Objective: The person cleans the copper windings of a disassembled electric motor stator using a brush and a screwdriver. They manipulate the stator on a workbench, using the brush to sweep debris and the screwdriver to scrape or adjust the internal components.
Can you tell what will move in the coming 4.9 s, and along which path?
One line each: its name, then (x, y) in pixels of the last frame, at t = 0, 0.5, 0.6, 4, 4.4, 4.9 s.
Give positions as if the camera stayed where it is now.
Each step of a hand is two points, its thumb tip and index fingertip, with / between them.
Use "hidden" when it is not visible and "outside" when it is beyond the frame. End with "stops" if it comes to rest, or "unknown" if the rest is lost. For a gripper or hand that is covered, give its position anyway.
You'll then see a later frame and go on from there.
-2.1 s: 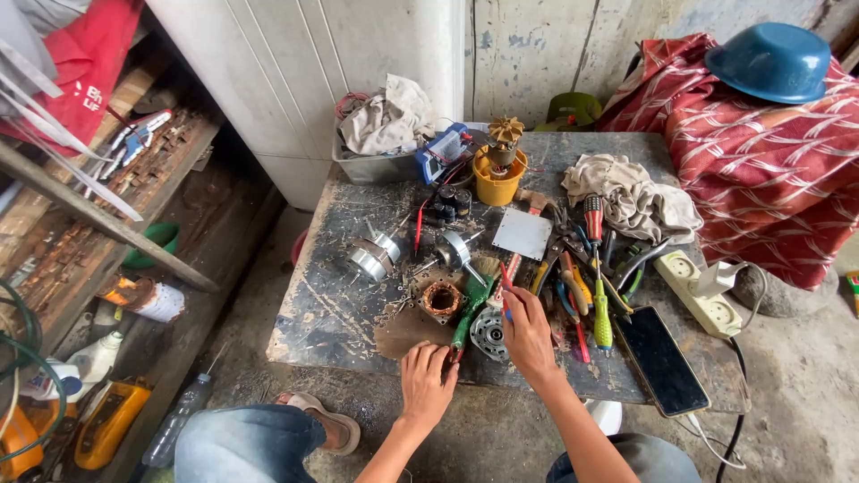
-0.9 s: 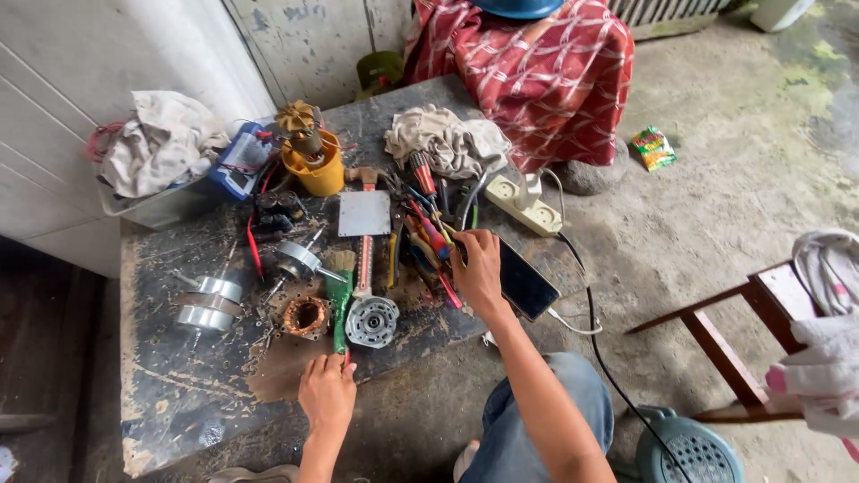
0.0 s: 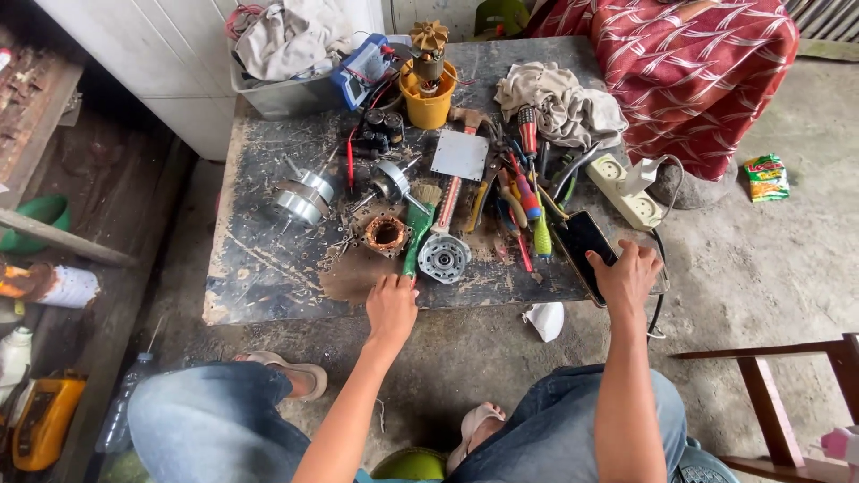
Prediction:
green paintbrush with red tip: (417, 228) (417, 228) (417, 228) hidden (419, 218) (442, 212)
left hand: (415, 295)/(407, 289) (417, 295)/(408, 288) (417, 294)/(408, 287) (400, 211)/(418, 173) (403, 239)/(385, 217) (390, 253)/(377, 224)
right hand: (590, 258)/(622, 245) (574, 248)/(600, 236) (573, 251)/(599, 237) (408, 283)/(432, 237) (423, 268)/(418, 260) (452, 221)/(453, 215)

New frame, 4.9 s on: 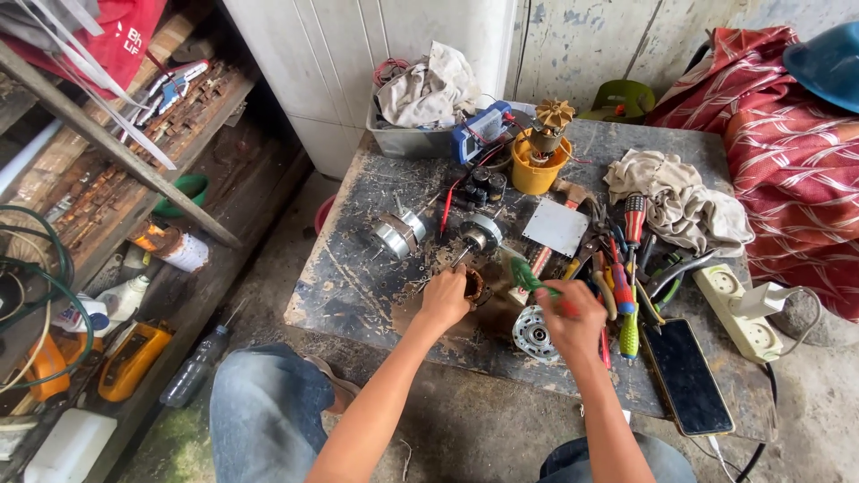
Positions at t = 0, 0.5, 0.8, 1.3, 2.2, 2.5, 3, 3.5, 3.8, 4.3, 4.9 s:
green paintbrush with red tip: (529, 279) (539, 279) (540, 282) (540, 284) (527, 294) (522, 291) (523, 286) (518, 285) (517, 294) stops
right hand: (538, 292)/(541, 287) (580, 285)/(576, 285) (581, 289)/(578, 289) (560, 292)/(558, 288) (555, 302)/(551, 302) (560, 301)/(558, 300) (533, 302)/(536, 299) (545, 298)/(546, 294) (553, 299)/(552, 298) (548, 301)/(549, 298) (552, 296)/(554, 294)

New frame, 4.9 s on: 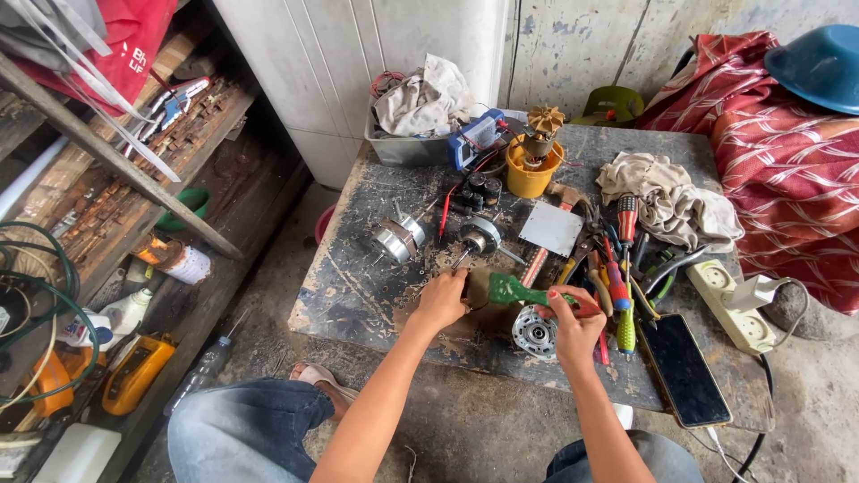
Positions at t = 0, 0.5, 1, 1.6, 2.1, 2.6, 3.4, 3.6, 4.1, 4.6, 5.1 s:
green paintbrush with red tip: (513, 291) (511, 295) (513, 283) (488, 293) (477, 302) (468, 299) (469, 299) (464, 296) (479, 312) (461, 310) (465, 301)
left hand: (465, 311)/(462, 277) (463, 311)/(463, 277) (458, 308)/(463, 276) (460, 307)/(463, 276) (472, 304)/(467, 279) (467, 303)/(463, 278) (465, 304)/(462, 278) (463, 304)/(462, 278) (467, 308)/(461, 264) (460, 307)/(442, 263) (459, 308)/(443, 265)
right hand: (549, 293)/(550, 292) (534, 301)/(535, 297) (538, 299)/(536, 296) (487, 324)/(487, 310) (485, 340)/(484, 326) (479, 339)/(476, 326) (483, 341)/(481, 330) (483, 342)/(480, 331) (519, 348)/(517, 339) (503, 335)/(503, 325) (492, 334)/(492, 325)

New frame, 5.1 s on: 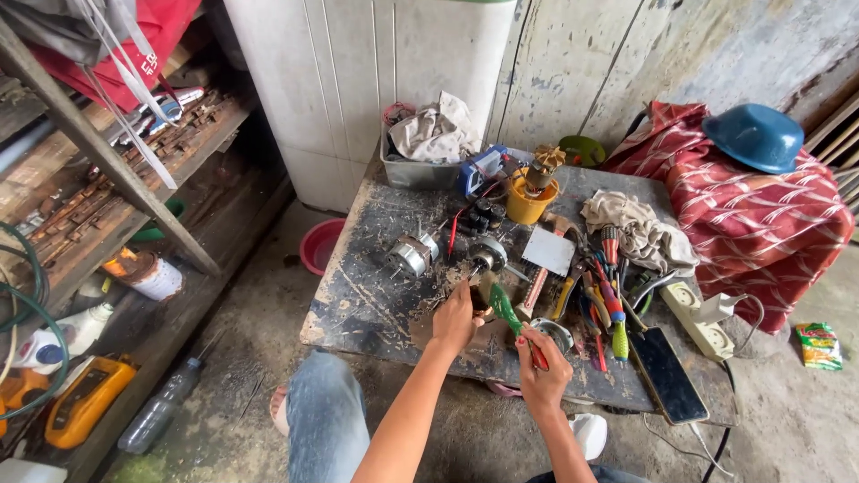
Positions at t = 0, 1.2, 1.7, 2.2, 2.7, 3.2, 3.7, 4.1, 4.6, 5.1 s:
green paintbrush with red tip: (505, 309) (511, 318) (521, 293) (526, 302) (557, 275) stops
copper-wound motor stator: (471, 306) (479, 304) (479, 304) (479, 304) (479, 304) (474, 303) (478, 301) (500, 302) (474, 298) (476, 304)
left hand: (476, 321)/(463, 281) (475, 285)/(468, 284) (473, 277)/(469, 286) (472, 277)/(465, 261) (470, 325)/(462, 274) (463, 330)/(457, 281) (453, 312)/(446, 281) (465, 302)/(463, 283) (470, 300)/(464, 284) (476, 313)/(466, 299)
right hand: (525, 340)/(526, 331) (524, 360)/(526, 350) (519, 334)/(521, 323) (533, 340)/(534, 332) (532, 312)/(537, 297) (495, 319)/(502, 302) (477, 314)/(485, 305) (514, 291)/(513, 284) (479, 284)/(478, 268) (475, 294)/(477, 274)

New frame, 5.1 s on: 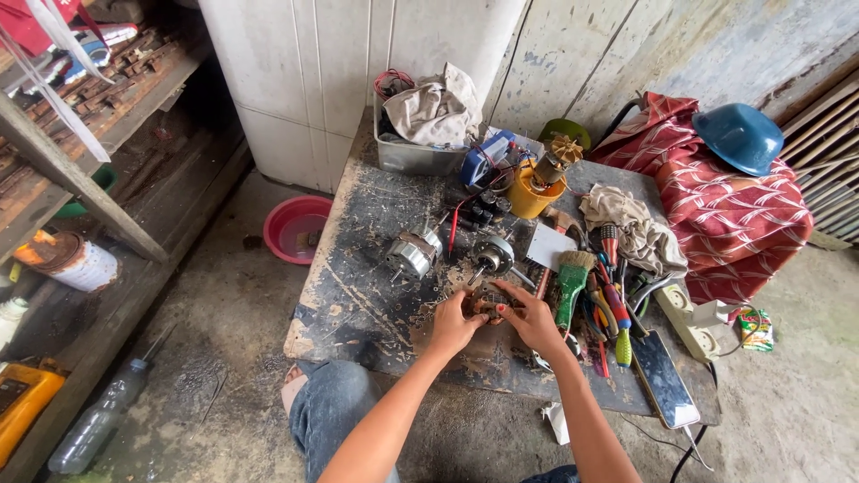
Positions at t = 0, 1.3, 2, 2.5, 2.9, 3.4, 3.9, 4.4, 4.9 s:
red and blue screwdriver: (616, 305) (616, 305) (616, 305) (616, 305) (616, 305) (616, 305) (618, 304) (629, 358) (577, 328)
copper-wound motor stator: (485, 309) (496, 302) stops
left hand: (488, 320)/(475, 304) (485, 318)/(483, 293) (483, 321)/(494, 298) (484, 320)/(495, 298) (484, 320)/(496, 299) (485, 320)/(495, 299) (484, 322)/(495, 300) (480, 318)/(499, 297) (471, 321)/(499, 300)
right hand: (496, 305)/(496, 281) (508, 311)/(506, 288) (530, 329)/(528, 316) (596, 376)/(596, 363) (603, 381)/(612, 371) (618, 335)/(631, 327) (613, 316)/(623, 321) (643, 370)/(640, 365) (594, 332)/(591, 326)

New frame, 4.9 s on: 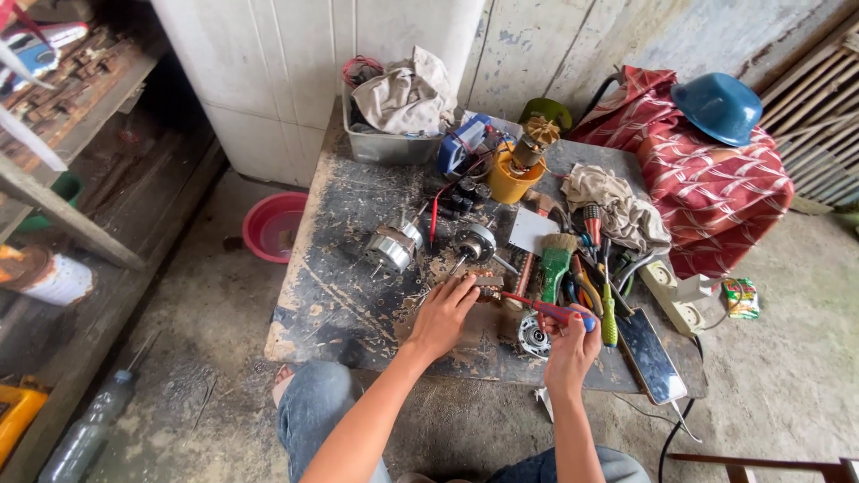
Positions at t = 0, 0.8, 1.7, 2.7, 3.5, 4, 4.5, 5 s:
left hand: (452, 312)/(479, 289) (467, 316)/(478, 294) (474, 285)/(479, 278) (475, 282)/(481, 291) (467, 276)/(482, 275) unknown
right hand: (574, 316)/(572, 309) (550, 304)/(564, 292) (562, 316)/(572, 303) (560, 314)/(573, 307) (568, 314)/(581, 310) (569, 314)/(580, 310) (569, 315)/(579, 310) (561, 316)/(572, 310)

